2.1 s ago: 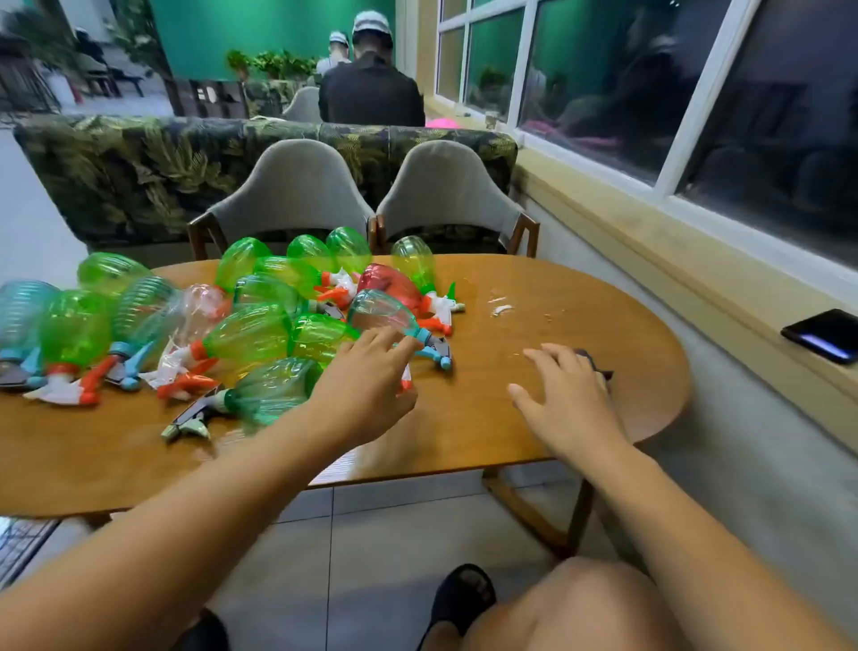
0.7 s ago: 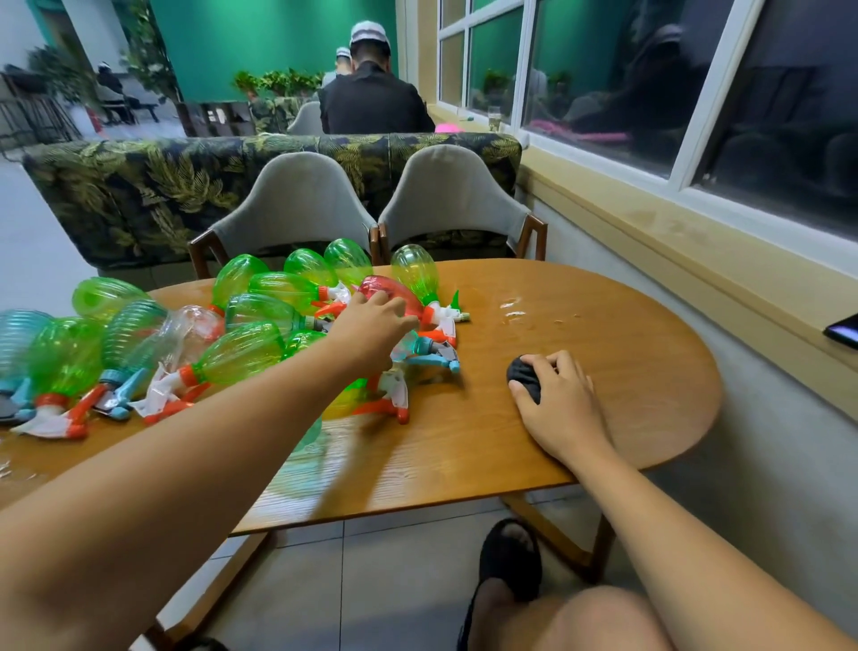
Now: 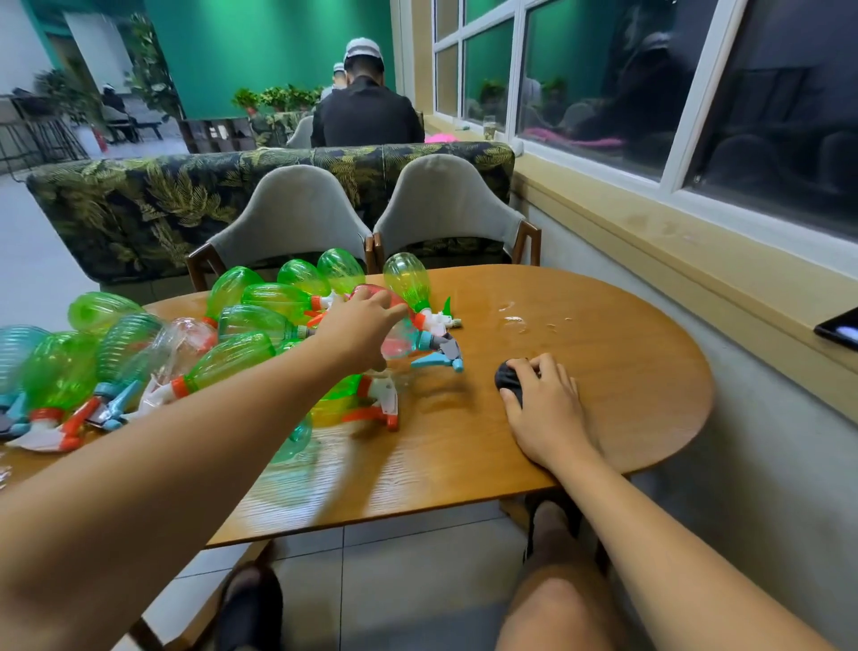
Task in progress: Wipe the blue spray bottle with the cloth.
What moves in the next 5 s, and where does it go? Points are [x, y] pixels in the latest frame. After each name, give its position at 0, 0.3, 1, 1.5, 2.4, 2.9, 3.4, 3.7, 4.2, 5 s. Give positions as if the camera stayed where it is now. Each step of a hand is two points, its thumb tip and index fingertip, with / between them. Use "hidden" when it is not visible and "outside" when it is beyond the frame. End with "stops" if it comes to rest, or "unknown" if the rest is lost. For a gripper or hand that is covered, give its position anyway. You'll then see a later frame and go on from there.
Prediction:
clear blue spray bottle with grey and blue trigger: [399, 338] [402, 336] [389, 489] [370, 548] outside outside outside outside outside outside
black cloth: [509, 380] [505, 382] [527, 444] [478, 515] outside outside outside outside outside outside
left hand: [385, 366]/[410, 305] [403, 368]/[418, 296] [405, 481]/[426, 392] [370, 529]/[397, 435] [299, 621]/[307, 501] outside/[311, 523] outside/[285, 558] outside/[257, 572] outside/[160, 605] outside
right hand: [507, 388]/[512, 366] [505, 390]/[510, 368] [519, 443]/[512, 419] [480, 504]/[466, 457] outside/[379, 605] [463, 620]/[427, 569] outside outside outside outside/[419, 632]

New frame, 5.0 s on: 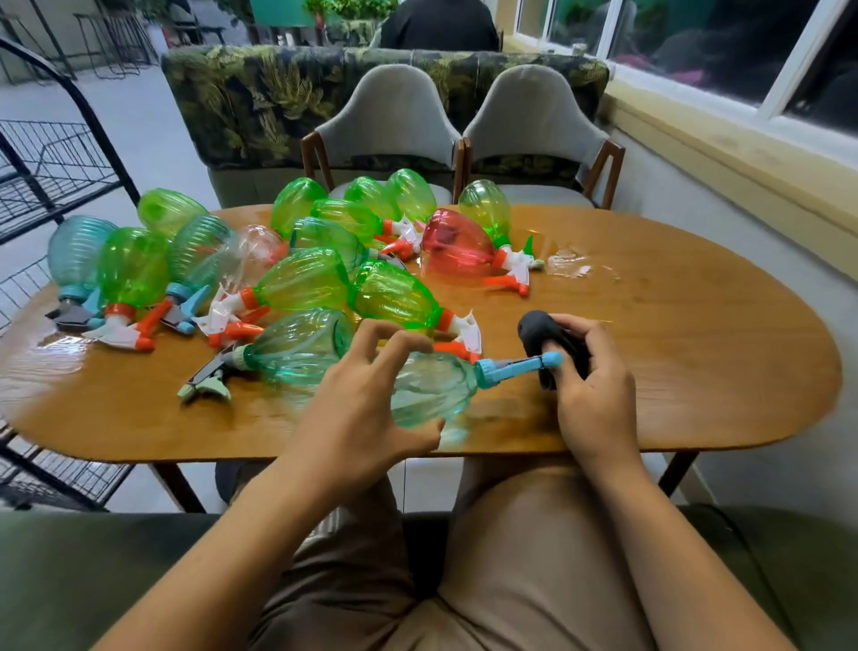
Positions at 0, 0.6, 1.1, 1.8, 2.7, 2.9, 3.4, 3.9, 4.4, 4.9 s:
clear blue spray bottle with grey and blue trigger: [437, 383] [433, 386] [429, 372] [431, 357] [442, 365] [442, 362] [443, 361] [458, 371] [448, 344] [426, 340]
black cloth: [550, 341] [562, 342] [551, 332] [508, 359] [537, 342] [517, 358] [563, 324] [557, 339] [570, 338] [515, 341]
left hand: [444, 428]/[433, 350] [409, 375]/[400, 340] [396, 346]/[382, 322] [423, 357]/[391, 304] [426, 359]/[409, 323] [428, 359]/[406, 323] [440, 364]/[414, 318] [456, 398]/[477, 313] [455, 385]/[442, 314] [447, 374]/[412, 311]
right hand: [551, 343]/[550, 319] [558, 344]/[567, 316] [550, 340]/[562, 311] [508, 378]/[504, 347] [539, 358]/[539, 337] [515, 380]/[518, 358] [563, 336]/[567, 314] [556, 338]/[562, 325] [570, 329]/[578, 320] [520, 353]/[518, 330]

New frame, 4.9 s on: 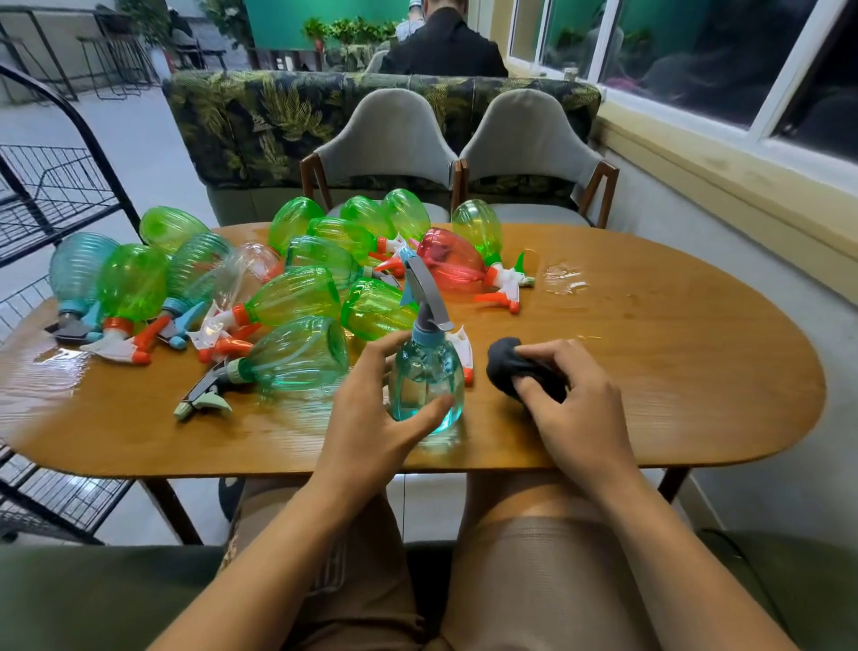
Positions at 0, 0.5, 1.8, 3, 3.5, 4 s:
black cloth: [517, 368] [482, 379] [482, 407] [477, 404] [483, 374] [479, 377]
right hand: [523, 380]/[520, 357] [488, 391]/[474, 361] [508, 423]/[480, 405] [499, 423]/[475, 409] [489, 392]/[484, 372] [475, 386]/[477, 355]

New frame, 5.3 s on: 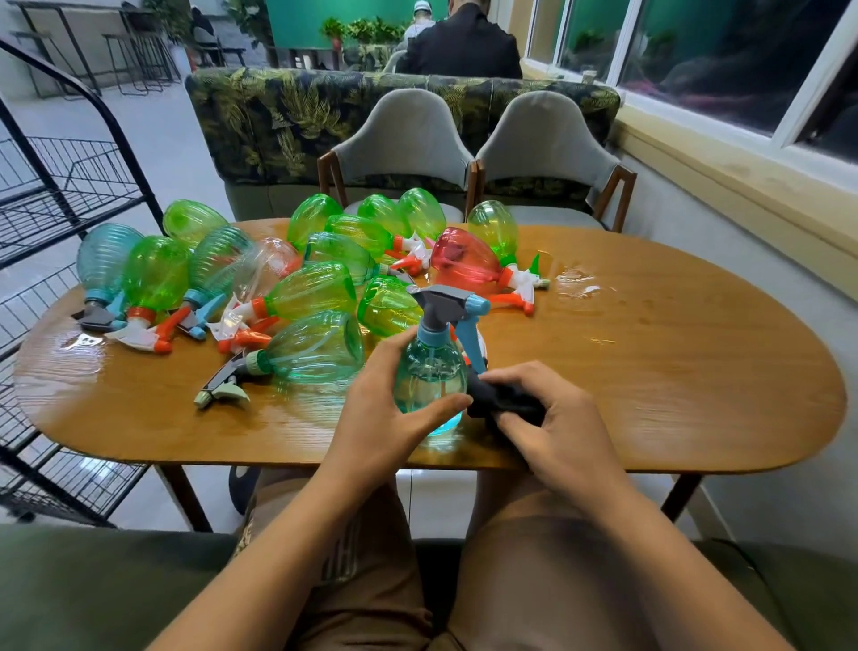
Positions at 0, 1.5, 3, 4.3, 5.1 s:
clear blue spray bottle with grey and blue trigger: [430, 372] [433, 372] [434, 365] [439, 361] [448, 357]
black cloth: [500, 400] [494, 414] [496, 398] [500, 381] [502, 389]
right hand: [505, 419]/[481, 380] [503, 424]/[478, 399] [502, 408]/[479, 390] [511, 390]/[491, 372] [506, 422]/[513, 398]

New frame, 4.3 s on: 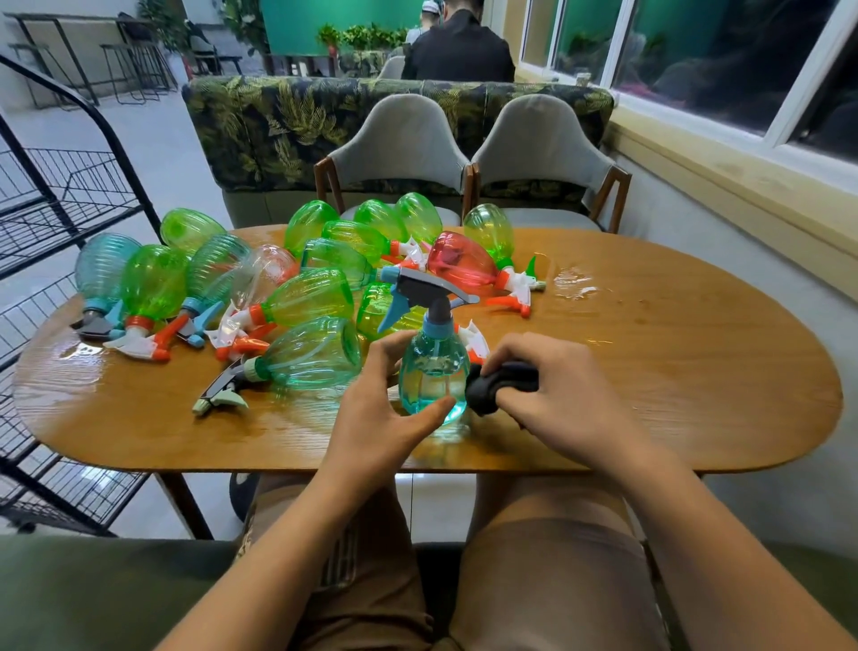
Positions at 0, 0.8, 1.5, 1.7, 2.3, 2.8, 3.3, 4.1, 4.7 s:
clear blue spray bottle with grey and blue trigger: [436, 365] [444, 361] [455, 354] [455, 352] [396, 339] [198, 287] [139, 284] [574, 244] [630, 238]
black cloth: [496, 384] [499, 391] [506, 343] [513, 370] [469, 347] [295, 287] [214, 256] [631, 254] [677, 280]
left hand: [451, 404]/[420, 336] [458, 397]/[431, 328] [471, 387]/[443, 325] [480, 392]/[442, 322] [428, 378]/[380, 308] [241, 323]/[174, 255] [185, 311]/[116, 255] [602, 270]/[560, 221] [650, 255]/[619, 219]
right hand: [508, 392]/[487, 375] [504, 424]/[510, 401] [503, 349]/[500, 322] [513, 382]/[503, 359] [484, 363]/[455, 329] [316, 303]/[277, 270] [235, 270]/[192, 239] [626, 261]/[625, 227] [674, 292]/[671, 266]

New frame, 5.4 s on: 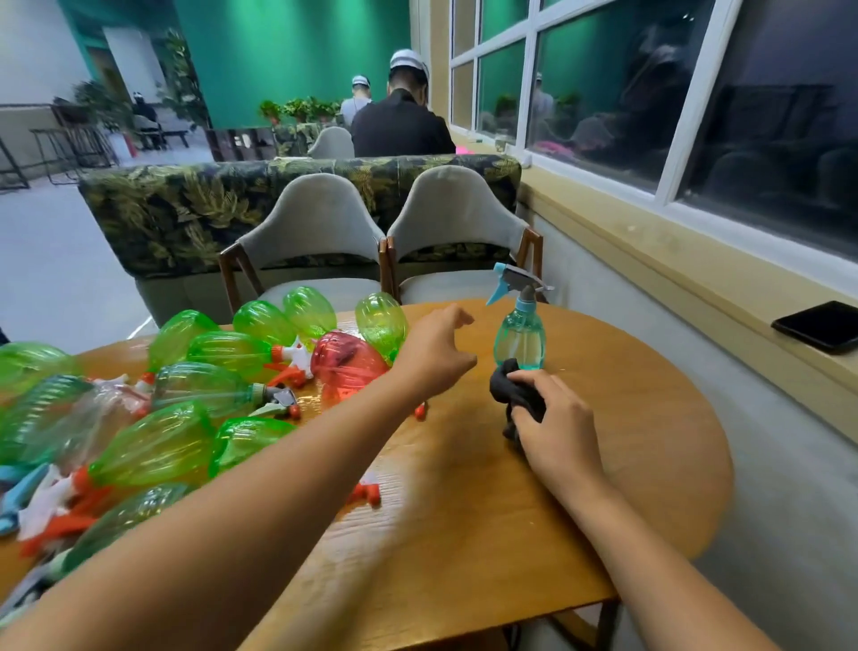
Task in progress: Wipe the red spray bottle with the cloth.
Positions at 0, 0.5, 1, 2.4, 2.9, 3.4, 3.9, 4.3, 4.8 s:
black cloth: [515, 393] [481, 416] [487, 422] [384, 491] [375, 523] [331, 544] [390, 528] [385, 557] [342, 589]
red spray bottle with white and orange trigger: [349, 366] [349, 366] [393, 344] [253, 524] [248, 565] [243, 565] [248, 570] stops
left hand: [471, 357]/[469, 318] [346, 394]/[362, 330] [372, 372]/[387, 309] [235, 572]/[232, 472] [261, 612]/[221, 504] [267, 593]/[231, 510] [262, 601]/[231, 517] stops
right hand: [520, 412]/[508, 378] [489, 440]/[473, 406] [494, 443]/[479, 408] [406, 510]/[376, 477] [396, 544]/[366, 519] [336, 557]/[317, 502] [401, 531]/[378, 511] [408, 574]/[381, 552] [375, 608]/[342, 588]

